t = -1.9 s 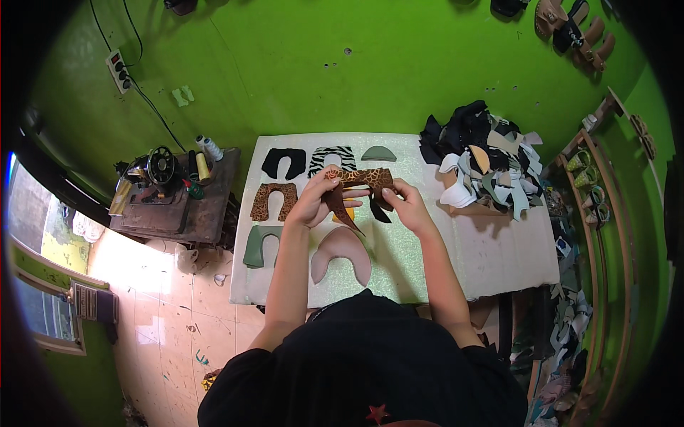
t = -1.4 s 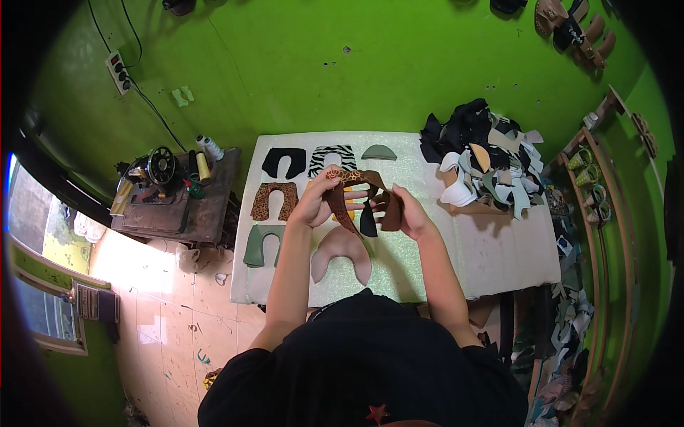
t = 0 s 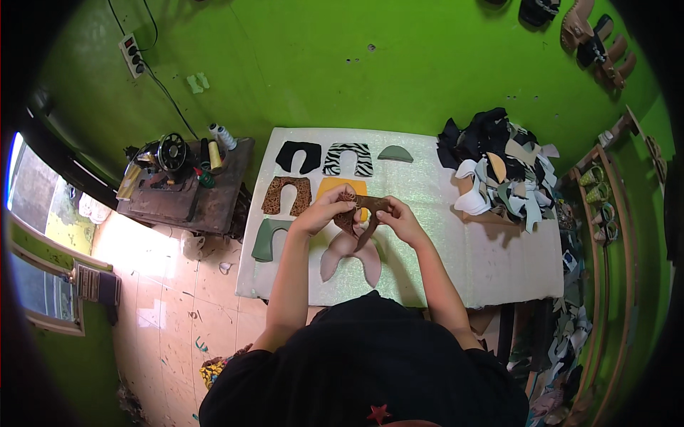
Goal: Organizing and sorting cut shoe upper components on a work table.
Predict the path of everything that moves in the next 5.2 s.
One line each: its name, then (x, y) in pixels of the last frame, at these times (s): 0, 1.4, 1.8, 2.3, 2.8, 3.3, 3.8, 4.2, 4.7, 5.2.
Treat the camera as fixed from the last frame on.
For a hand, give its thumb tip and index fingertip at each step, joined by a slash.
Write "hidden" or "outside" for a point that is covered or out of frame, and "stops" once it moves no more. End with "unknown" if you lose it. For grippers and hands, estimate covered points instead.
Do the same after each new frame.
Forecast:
leopard-print shoe upper piece: (363, 204) (291, 185) (295, 184) (296, 187) (290, 182) stops
left hand: (353, 204)/(353, 202) (277, 189)/(270, 183) (288, 196)/(287, 182) (293, 203)/(292, 183) (284, 206)/(286, 190) (392, 230)/(396, 219) (456, 225)/(460, 212) (480, 182)/(479, 166) (491, 146)/(489, 135) (487, 142)/(490, 130)
right hand: (376, 212)/(375, 205) (299, 205)/(302, 192) (300, 212)/(301, 197) (301, 222)/(297, 202) (328, 226)/(323, 218) (420, 228)/(419, 219) (482, 232)/(481, 226) (523, 210)/(522, 204) (509, 184)/(513, 169) (504, 151)/(507, 139)

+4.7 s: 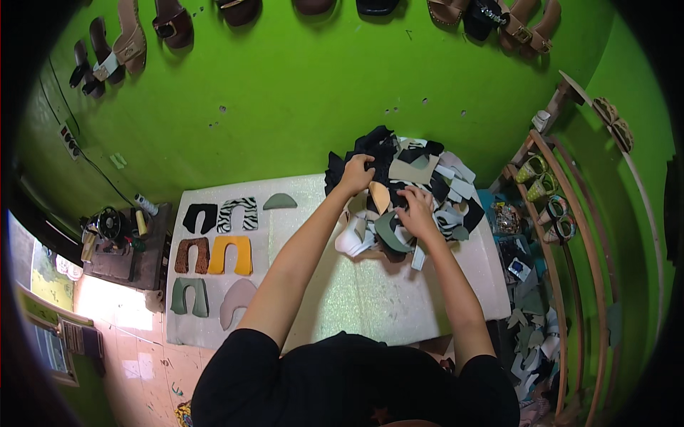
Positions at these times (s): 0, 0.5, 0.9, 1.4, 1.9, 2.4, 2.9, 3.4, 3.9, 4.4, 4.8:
black U-shaped shoe upper piece: hidden hidden (370, 159) (356, 119) (349, 172) (334, 261) (284, 272) (242, 285) (218, 265) (198, 215) (202, 209)
wide black fabric piece: hidden hidden (392, 176) (406, 156) (405, 183) (411, 185) stops
left hand: (375, 173)/(373, 160) (372, 168)/(373, 154) (374, 162)/(377, 154) (345, 122)/(343, 120) (343, 168)/(342, 169) (321, 278)/(326, 272) (274, 278)/(281, 271) (241, 282)/(247, 287) (209, 274)/(213, 275) (194, 231)/(196, 232) (196, 220)/(193, 220)
right hand: (398, 211)/(401, 193) (392, 174)/(394, 159) (388, 167)/(384, 163) (416, 151)/(415, 144) (421, 167)/(421, 155) (349, 251)/(351, 249) (320, 261)/(319, 259) (266, 287)/(270, 284) (246, 269)/(248, 265) (219, 220)/(217, 209) (216, 218)/(218, 208)

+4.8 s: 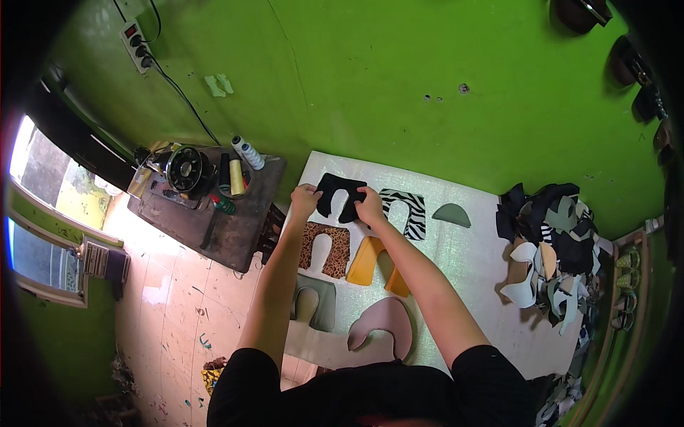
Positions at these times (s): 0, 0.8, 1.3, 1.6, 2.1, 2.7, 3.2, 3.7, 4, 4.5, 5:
left hand: (322, 193)/(316, 190) (323, 195)/(319, 188) (348, 208)/(344, 186) (351, 209)/(347, 186) (394, 224)/(389, 203) (491, 279)/(494, 268) (498, 235)/(493, 224) (494, 207)/(483, 195) (497, 206)/(489, 200) (525, 215)/(519, 214) (556, 254)/(555, 250)
right hand: (356, 200)/(359, 188) (352, 211)/(356, 196) (353, 215)/(354, 193) (353, 224)/(356, 200) (454, 295)/(453, 289) (503, 318)/(505, 312) (535, 278)/(536, 272) (540, 225)/(543, 213) (548, 226)/(551, 215) (559, 238)/(563, 229) (579, 250)/(579, 246)

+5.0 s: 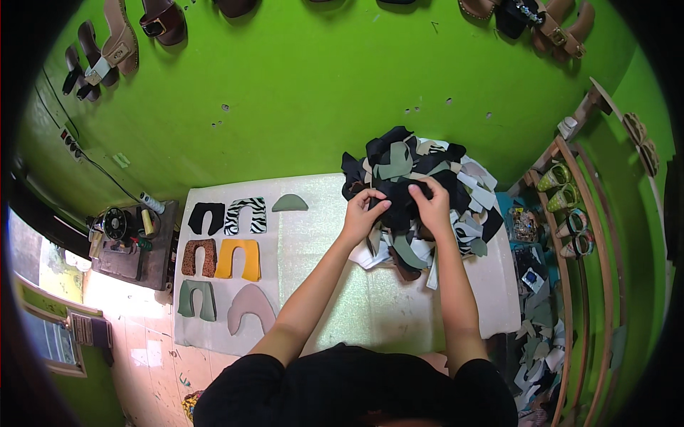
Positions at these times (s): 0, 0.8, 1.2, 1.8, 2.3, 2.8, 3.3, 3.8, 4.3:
black U-shaped shoe upper piece: (402, 192) (485, 156) (480, 180) (451, 192) (380, 225) (366, 235) (292, 252) (273, 264) (277, 278)
black U-shaped shoe upper piece: hidden hidden (401, 186) (342, 210) (308, 218) (294, 235) (276, 244) (265, 268) (261, 287)
left hand: (386, 202)/(383, 198) (421, 217)/(423, 203) (403, 188)/(400, 175) (342, 203)/(344, 193) (311, 223)/(313, 215) (298, 243)/(291, 240) (304, 287)/(296, 259) (256, 260)/(264, 248) (263, 278)/(273, 278)
right hand: (412, 186)/(416, 183) (494, 172)/(497, 177) (481, 179)/(484, 185) (456, 189)/(458, 181) (392, 226)/(401, 216) (366, 227)/(372, 229) (293, 260)/(297, 237) (285, 262)/(282, 255) (287, 269)/(295, 267)

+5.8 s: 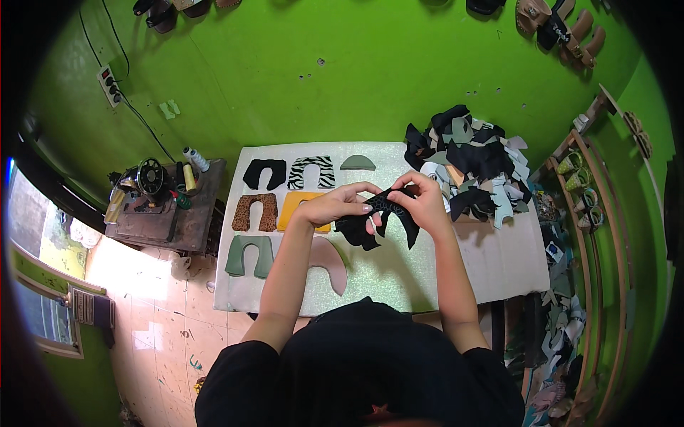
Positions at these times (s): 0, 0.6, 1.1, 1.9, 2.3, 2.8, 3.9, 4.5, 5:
black U-shaped shoe upper piece: (386, 203) (372, 200) (371, 185) (332, 184) (302, 185) (263, 169) (264, 164) stops
black U-shaped shoe upper piece: (361, 221) (358, 217) (366, 191) (333, 188) (304, 188) (265, 173) (266, 168) hidden hidden
left hand: (372, 211)/(384, 196) (360, 213)/(362, 196) (349, 201)/(355, 199) (319, 208)/(329, 206) (286, 206)/(284, 197) (256, 178)/(252, 173) (261, 187)/(257, 171) (263, 185)/(256, 172) (303, 208)/(293, 194)
right hand: (391, 195)/(395, 190) (392, 192)/(394, 190) (390, 180)/(397, 179) (349, 177)/(357, 175) (323, 186)/(329, 176) (283, 184)/(282, 178) (277, 189)/(276, 172) (284, 201)/(281, 180) (375, 234)/(377, 224)

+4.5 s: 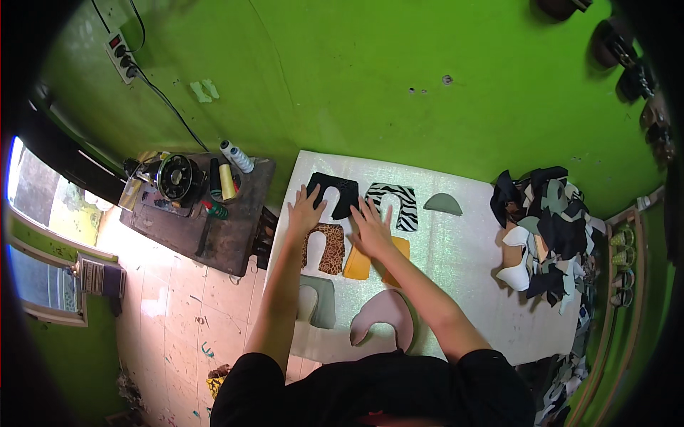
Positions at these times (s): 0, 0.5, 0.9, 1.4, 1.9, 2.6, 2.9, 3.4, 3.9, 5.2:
black U-shaped shoe upper piece: (546, 283) (546, 283) (546, 283) (546, 281) (546, 278) (542, 274) (513, 264) (503, 254) (489, 257) (512, 309)
black U-shaped shoe upper piece: hidden hidden hidden hidden (562, 237) (562, 237) (549, 226) (556, 233) (568, 263) (534, 303)
left hand: (325, 204)/(317, 185) (379, 254)/(369, 234) (450, 303)/(449, 285) (505, 302)/(507, 284) (541, 285)/(542, 263) (546, 269)/(557, 254) (525, 248)/(523, 243) (510, 243)/(513, 236) (491, 250)/(489, 236) (502, 329)/(524, 292)
right hand: (352, 235)/(352, 208) (451, 295)/(456, 286) (480, 309)/(484, 302) (552, 292)/(562, 280) (548, 283)/(550, 277) (556, 249)/(554, 234) (544, 241)/(547, 225) (558, 233)/(558, 223) (570, 259)/(572, 254) (539, 285)/(537, 280)

